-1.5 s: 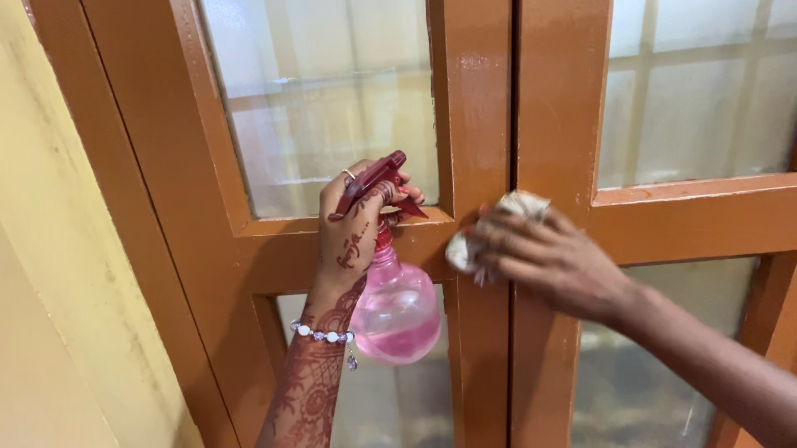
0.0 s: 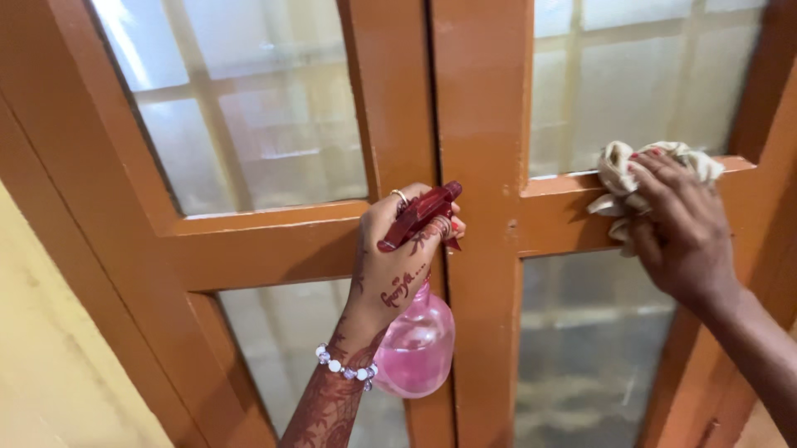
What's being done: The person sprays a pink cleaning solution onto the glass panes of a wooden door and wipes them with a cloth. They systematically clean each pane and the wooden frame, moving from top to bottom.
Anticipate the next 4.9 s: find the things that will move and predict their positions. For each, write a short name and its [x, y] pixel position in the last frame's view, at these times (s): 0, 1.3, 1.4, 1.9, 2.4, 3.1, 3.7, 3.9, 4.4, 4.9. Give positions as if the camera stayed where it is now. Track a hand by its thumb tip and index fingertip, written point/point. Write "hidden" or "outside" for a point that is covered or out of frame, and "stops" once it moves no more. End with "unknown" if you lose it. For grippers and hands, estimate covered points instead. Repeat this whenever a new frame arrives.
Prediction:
pink spray bottle with red trigger: [413, 309] [458, 335] [461, 332] [498, 302] [497, 234] [493, 186] [511, 202] [518, 217] [529, 228] [524, 176]
off-white cleaning cloth: [650, 189] [526, 213] [516, 225] [692, 184] outside [599, 65] [604, 76] [593, 115] [692, 117] [730, 6]
left hand: [446, 215]/[451, 215] [465, 233]/[469, 232] [468, 232]/[472, 228] [529, 197]/[529, 191] [557, 109]/[537, 107] [523, 43]/[536, 48] [547, 66]/[559, 64] [551, 87]/[563, 82] [575, 96]/[579, 93] [568, 36]/[565, 19]
right hand: [645, 218]/[641, 171] [524, 259]/[501, 214] [520, 266]/[489, 230] [674, 222]/[665, 178] [734, 24]/outside [597, 95]/[552, 80] [596, 125]/[548, 90] [588, 171]/[545, 128] [662, 157]/[636, 160] [729, 23]/outside

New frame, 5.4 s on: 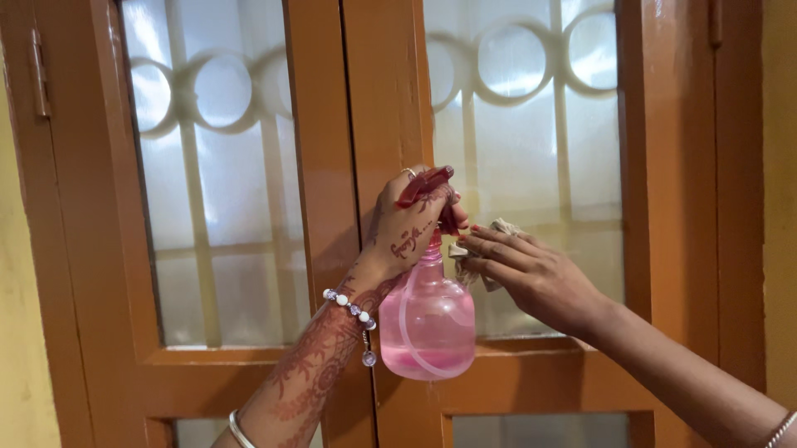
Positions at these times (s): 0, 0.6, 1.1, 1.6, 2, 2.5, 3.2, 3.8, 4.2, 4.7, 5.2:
pink spray bottle with red trigger: [428, 294] [397, 251] [418, 230] [410, 231] [440, 236] [420, 199] [421, 172] [400, 126] [412, 110] [413, 98] [387, 132]
off-white cleaning cloth: [489, 251] [585, 102] [488, 137] [555, 110] [574, 116] [580, 85] [482, 76] outside outside outside outside
left hand: [446, 185]/[451, 197] [405, 130]/[415, 147] [423, 111]/[436, 133] [402, 112]/[414, 127] [448, 109]/[455, 133] [415, 76]/[427, 95] [421, 46]/[431, 75] outside/[407, 29] outside outside outside/[381, 23]
right hand: [497, 273]/[462, 253] [571, 108]/[561, 80] [492, 148]/[456, 137] [554, 127]/[534, 99] [584, 125]/[572, 114] [577, 99]/[572, 56] [483, 98]/[450, 77] outside outside outside [564, 9]/outside

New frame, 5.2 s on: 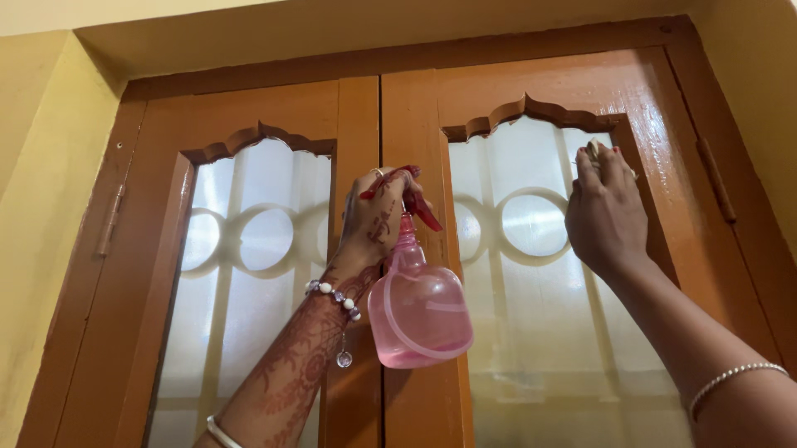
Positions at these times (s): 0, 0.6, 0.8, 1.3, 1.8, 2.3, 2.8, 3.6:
pink spray bottle with red trigger: [417, 286] [426, 330] [430, 346] [427, 368] [435, 379] [430, 395] [452, 439] outside
off-white cleaning cloth: [603, 164] [621, 236] [626, 265] [606, 233] [527, 284] [551, 233] [544, 295] [529, 348]
left hand: [403, 176]/[416, 193] [417, 213]/[431, 224] [422, 229]/[437, 233] [439, 246]/[443, 263] [447, 255]/[455, 279] [441, 273]/[445, 283] [465, 308]/[469, 310] [462, 342]/[464, 348]
right hand: [578, 182]/[580, 152] [598, 257]/[601, 222] [604, 288]/[606, 251] [587, 255]/[576, 215] [525, 316]/[488, 284] [541, 252]/[515, 216] [538, 325]/[503, 291] [545, 372]/[488, 352]

